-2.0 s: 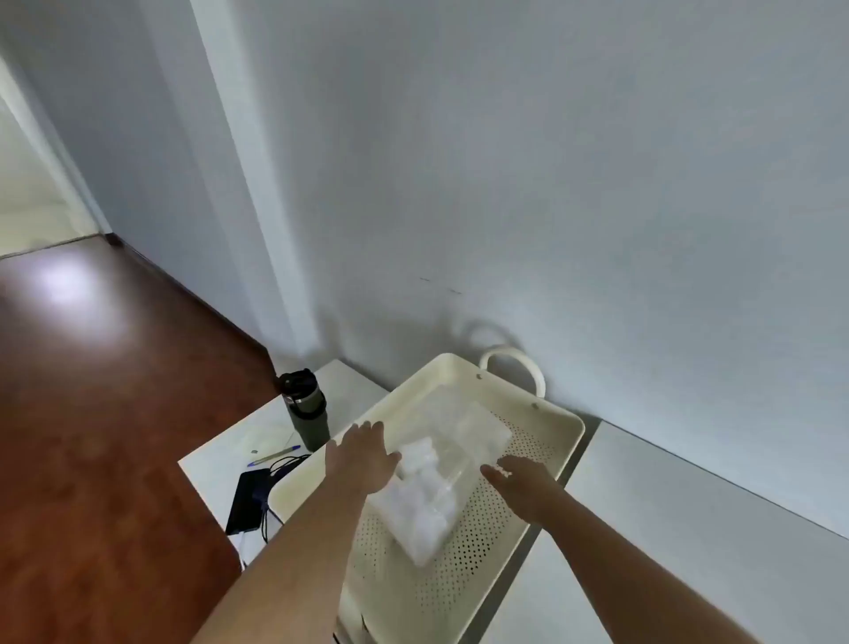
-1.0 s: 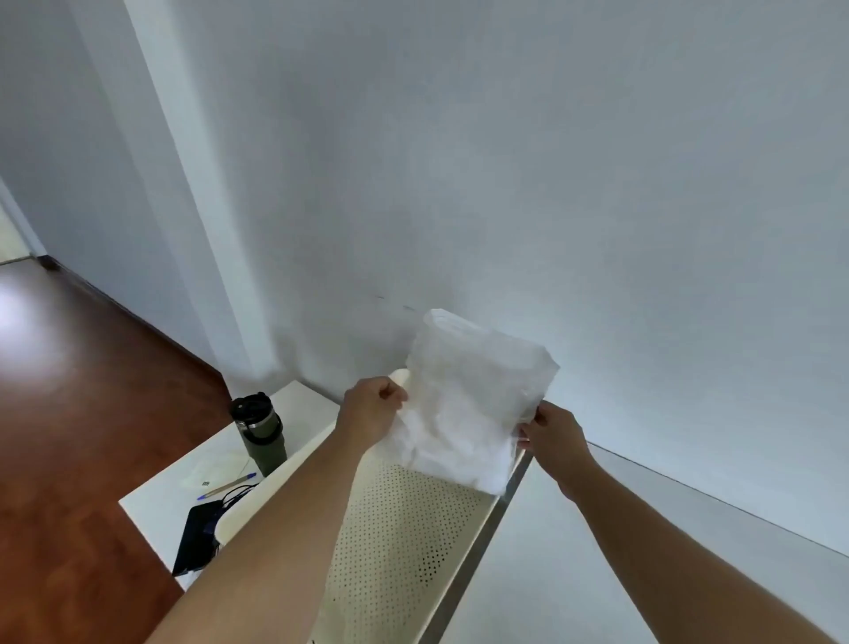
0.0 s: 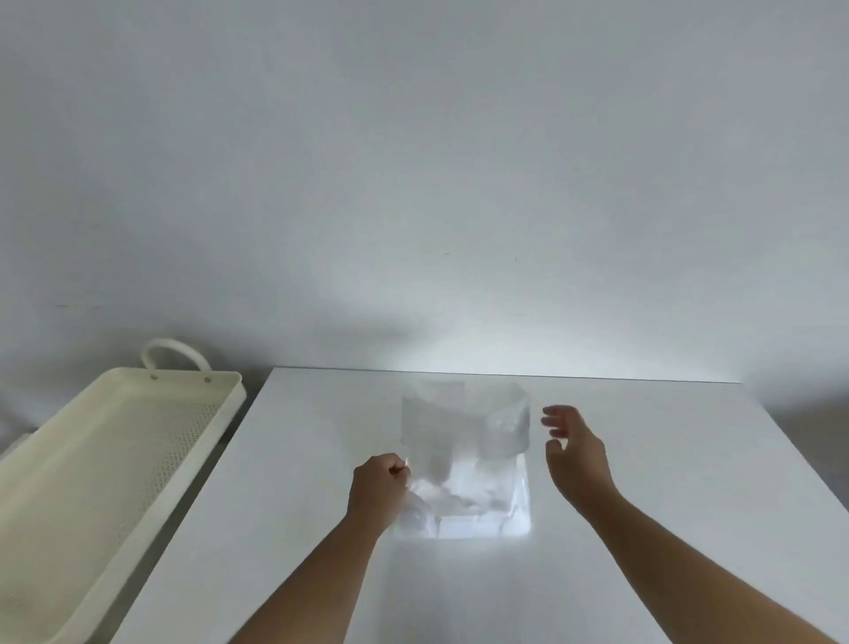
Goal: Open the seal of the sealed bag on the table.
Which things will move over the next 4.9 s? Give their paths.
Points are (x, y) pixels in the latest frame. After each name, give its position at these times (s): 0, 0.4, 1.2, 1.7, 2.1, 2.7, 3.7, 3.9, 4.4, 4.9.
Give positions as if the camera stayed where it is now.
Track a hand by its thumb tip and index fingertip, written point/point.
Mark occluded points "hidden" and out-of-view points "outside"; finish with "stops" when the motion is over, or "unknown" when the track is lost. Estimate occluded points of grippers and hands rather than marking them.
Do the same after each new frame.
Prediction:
clear zip bag with white items: (464, 462) (456, 461) (477, 457) (480, 459) (477, 469) (484, 474) (500, 468) (494, 470) (508, 490) (507, 495)
left hand: (400, 475)/(404, 489) (409, 473)/(397, 454) (448, 445)/(465, 396) (453, 411)/(462, 413) (447, 393)/(454, 409) (479, 409)/(485, 430) (491, 393)/(499, 408) (479, 401)/(485, 417) (491, 410)/(485, 418) (468, 413)/(476, 424)
right hand: (556, 445)/(543, 418) (457, 416)/(473, 431) (512, 445)/(504, 413) (498, 408)/(489, 407) (508, 390)/(504, 408) (516, 424)/(511, 407) (517, 429)/(497, 414) (510, 409)/(502, 410) (506, 392)/(502, 401) (528, 404)/(520, 401)

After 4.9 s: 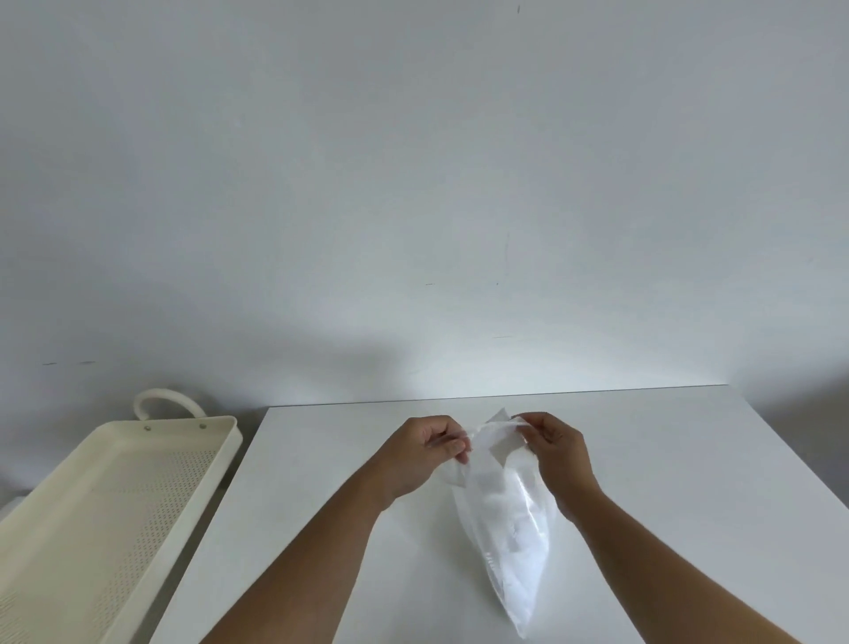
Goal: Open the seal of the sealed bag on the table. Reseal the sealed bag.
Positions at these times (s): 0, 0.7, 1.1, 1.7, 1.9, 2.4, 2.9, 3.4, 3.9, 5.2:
clear zip bag with white items: (505, 520) (484, 520) (479, 522) (489, 491) (487, 478) (482, 466) (517, 471) (496, 455) (519, 460) (515, 471)
left hand: (461, 441)/(469, 452) (478, 420)/(488, 429) (449, 413)/(457, 423) (502, 456)/(470, 443) (481, 442)/(466, 456) (452, 448)/(455, 455) (474, 411)/(466, 418) (431, 421)/(434, 411) (480, 425)/(452, 413) (501, 428)/(482, 421)
right hand: (519, 426)/(510, 424) (531, 437)/(506, 416) (497, 433)/(498, 442) (494, 384)/(491, 396) (504, 376)/(502, 387) (499, 371)/(505, 396) (465, 384)/(479, 398) (539, 375)/(532, 392) (517, 359)/(516, 372) (477, 368)/(493, 383)

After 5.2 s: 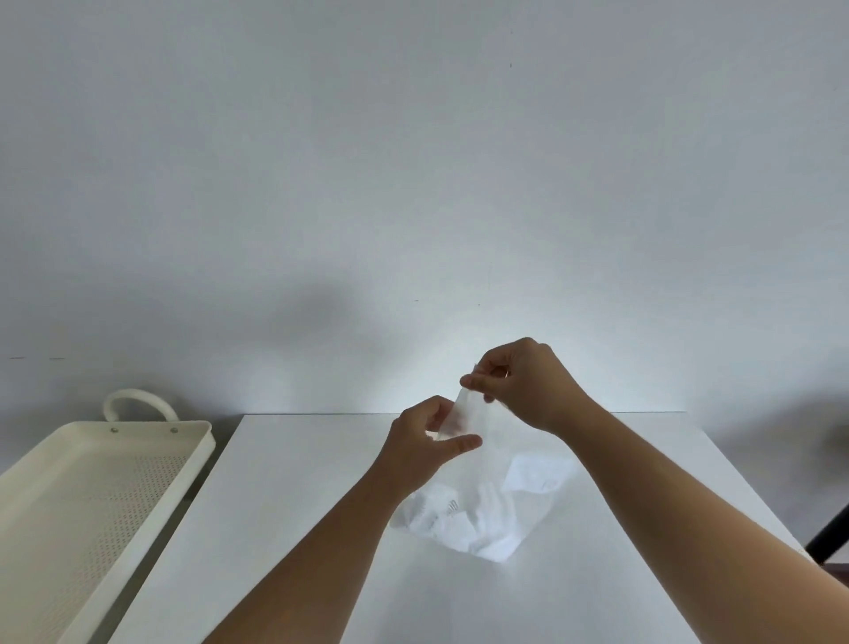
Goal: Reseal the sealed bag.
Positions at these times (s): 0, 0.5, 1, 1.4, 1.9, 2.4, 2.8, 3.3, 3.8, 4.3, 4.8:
clear zip bag with white items: (491, 475) (472, 491) (460, 491) (456, 492) (451, 492) (452, 486) (450, 490) (441, 483) (440, 477) (425, 475) (435, 479)
left hand: (479, 436)/(462, 429) (442, 429)/(445, 426) (415, 406)/(417, 405) (407, 409)/(412, 410) (410, 410)/(415, 412) (395, 406)/(399, 409) (421, 407)/(423, 410) (397, 405)/(394, 420) (436, 400)/(431, 403) (409, 400)/(404, 405) (460, 408)/(454, 412)
right hand: (461, 378)/(475, 392) (445, 410)/(452, 415) (419, 408)/(428, 412) (418, 410)/(424, 414) (411, 407)/(421, 397) (441, 404)/(446, 388) (431, 410)/(434, 391) (461, 406)/(466, 393) (453, 403)/(459, 385) (483, 401)/(492, 384) (492, 404)/(507, 387)

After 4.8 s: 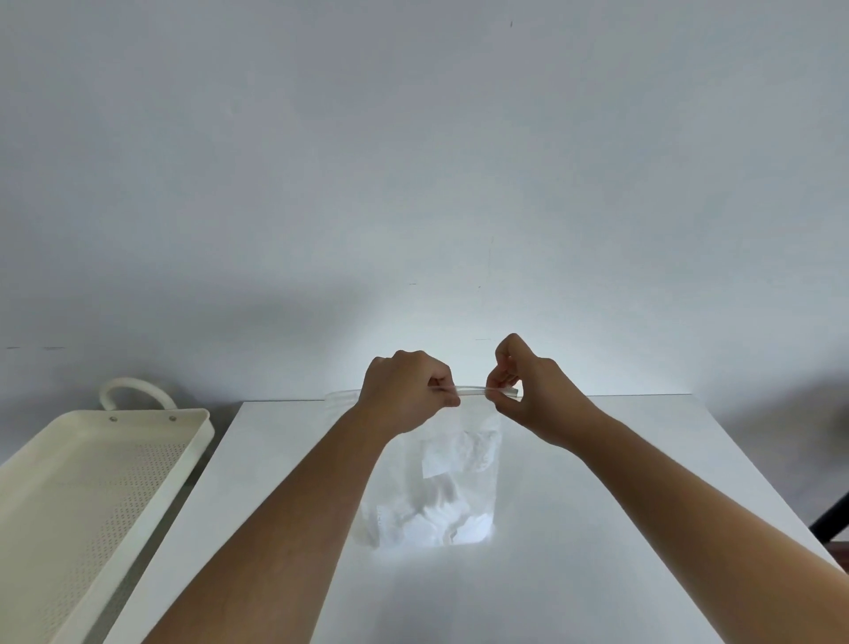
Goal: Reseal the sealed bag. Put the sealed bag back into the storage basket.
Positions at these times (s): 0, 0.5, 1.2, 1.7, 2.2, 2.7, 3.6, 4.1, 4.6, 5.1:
clear zip bag with white items: (431, 470) (436, 470) (442, 471) (452, 470) (448, 466) (454, 464) (345, 435) (33, 506) (51, 553) (45, 554)
left hand: (457, 396)/(451, 400) (459, 398)/(453, 401) (481, 397)/(471, 399) (442, 400)/(431, 404) (378, 400)/(380, 404) (413, 455)/(406, 434) (274, 452)/(294, 458) outside outside outside
right hand: (491, 391)/(506, 375) (519, 387)/(534, 376) (515, 400)/(519, 404) (469, 398)/(469, 399) (518, 393)/(522, 398) (501, 425)/(505, 394) (408, 433)/(395, 449) (105, 508)/(94, 523) (81, 576)/(107, 571) (100, 544)/(128, 502)

